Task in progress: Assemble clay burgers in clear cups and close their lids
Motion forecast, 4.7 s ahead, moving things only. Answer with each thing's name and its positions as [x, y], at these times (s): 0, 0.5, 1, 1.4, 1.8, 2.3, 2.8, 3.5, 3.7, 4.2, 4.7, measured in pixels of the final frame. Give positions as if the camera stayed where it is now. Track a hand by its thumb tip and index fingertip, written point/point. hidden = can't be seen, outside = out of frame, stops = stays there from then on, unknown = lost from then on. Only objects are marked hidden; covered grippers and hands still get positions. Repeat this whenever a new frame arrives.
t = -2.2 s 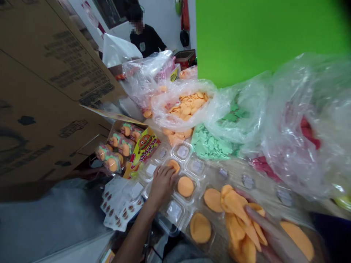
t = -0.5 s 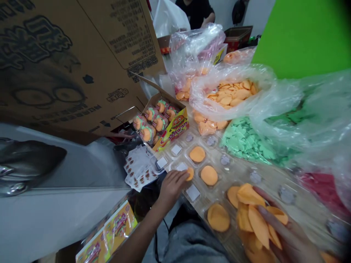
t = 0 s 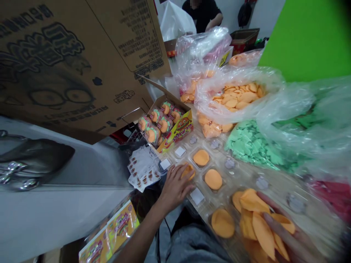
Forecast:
handful of orange clay discs: [262, 223] [257, 221] [249, 226] [266, 229] [256, 223] [248, 215] [254, 214] [258, 214] [259, 212] [279, 220] [281, 226]
orange clay disc: hidden hidden [236, 197] [199, 194] [203, 197] [196, 192] stops
orange clay disc: hidden hidden hidden hidden hidden [237, 190] [184, 141] [182, 150] [187, 146] stops
orange clay disc: hidden hidden hidden hidden hidden hidden hidden hidden hidden [253, 199] [260, 191]
left hand: [193, 185]/[195, 172] [193, 184]/[197, 177] [232, 194]/[234, 188] [203, 189]/[205, 189] [215, 202]/[217, 192] [233, 181]/[233, 185] [183, 139]/[183, 138] [187, 156]/[187, 153] [193, 153]/[193, 149] [246, 206]/[248, 195] [250, 189]/[253, 183]
right hand: [266, 209]/[261, 195] [262, 208]/[257, 193] [244, 212]/[248, 182] [266, 210]/[262, 196] [262, 208]/[256, 192] [251, 204]/[245, 192] [254, 205]/[251, 196] [259, 204]/[255, 197] [260, 205]/[256, 194] [259, 214]/[263, 191] [295, 206]/[270, 187]

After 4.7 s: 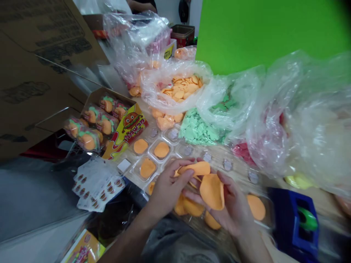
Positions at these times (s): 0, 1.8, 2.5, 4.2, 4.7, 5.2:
handful of orange clay discs: [212, 190] hidden outside hidden hidden hidden
orange clay disc: [193, 169] [127, 166] [136, 165] stops
plastic bag of yellow discs: [313, 142] [313, 142] [313, 142] [308, 141] [342, 149] [318, 155]
left hand: [190, 169]/[193, 163] [143, 161]/[144, 156] [201, 188]/[207, 183] [310, 138]/[299, 138] outside outside/[342, 120]
right hand: [218, 170]/[204, 162] [225, 202]/[217, 191] outside unknown

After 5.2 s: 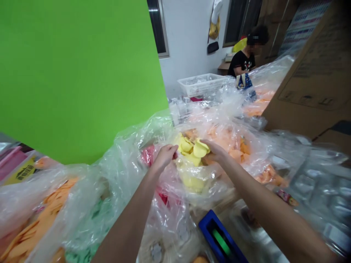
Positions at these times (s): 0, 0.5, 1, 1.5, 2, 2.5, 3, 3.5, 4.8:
handful of yellow clay discs: [194, 149] [202, 167] outside outside outside outside outside outside outside
left hand: [177, 145]/[177, 147] [186, 169]/[192, 164] outside outside outside outside outside outside outside
right hand: [198, 140]/[194, 140] [209, 156]/[201, 153] [253, 250]/[235, 224] outside/[256, 232] outside/[217, 247] outside/[214, 246] outside/[205, 262] outside outside

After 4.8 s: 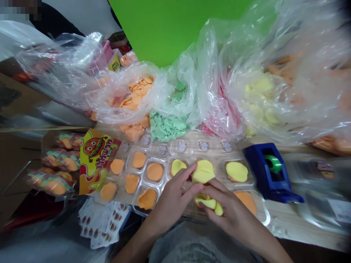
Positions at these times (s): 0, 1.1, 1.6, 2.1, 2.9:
handful of yellow clay discs: [211, 201] [226, 188] [219, 192] [250, 188] [332, 222]
yellow clay disc: [202, 175] [174, 193] stops
yellow clay disc: hidden hidden [194, 176] [206, 194] [203, 190]
left hand: [199, 183]/[198, 165] [173, 194]/[178, 187] [192, 177]/[196, 174] [207, 196]/[212, 186] [258, 206]/[264, 205]
right hand: [206, 207]/[190, 189] [219, 181]/[215, 173] [216, 188]/[207, 175] [252, 181]/[244, 171] [332, 224]/[326, 206]

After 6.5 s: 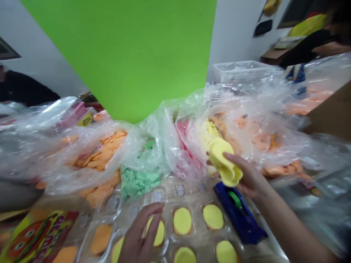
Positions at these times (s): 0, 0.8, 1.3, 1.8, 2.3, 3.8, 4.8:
handful of yellow clay discs: [225, 161] outside [164, 253] outside [166, 257] outside outside
yellow clay disc: hidden outside [99, 243] stops
yellow clay disc: hidden hidden hidden [140, 262] outside outside outside
right hand: [222, 152]/[213, 149] [153, 251]/[160, 231] [156, 242]/[162, 229] [149, 238]/[150, 229] [158, 234]/[161, 226] [141, 259]/[141, 254] [140, 261]/[139, 254]

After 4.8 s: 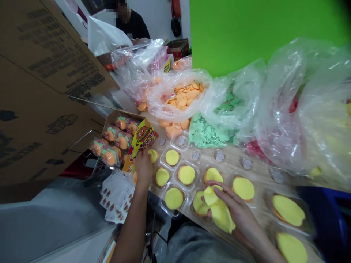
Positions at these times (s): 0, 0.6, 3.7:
left hand: [150, 155]/[151, 149] [203, 197]/[202, 183] [308, 71]/[300, 73]

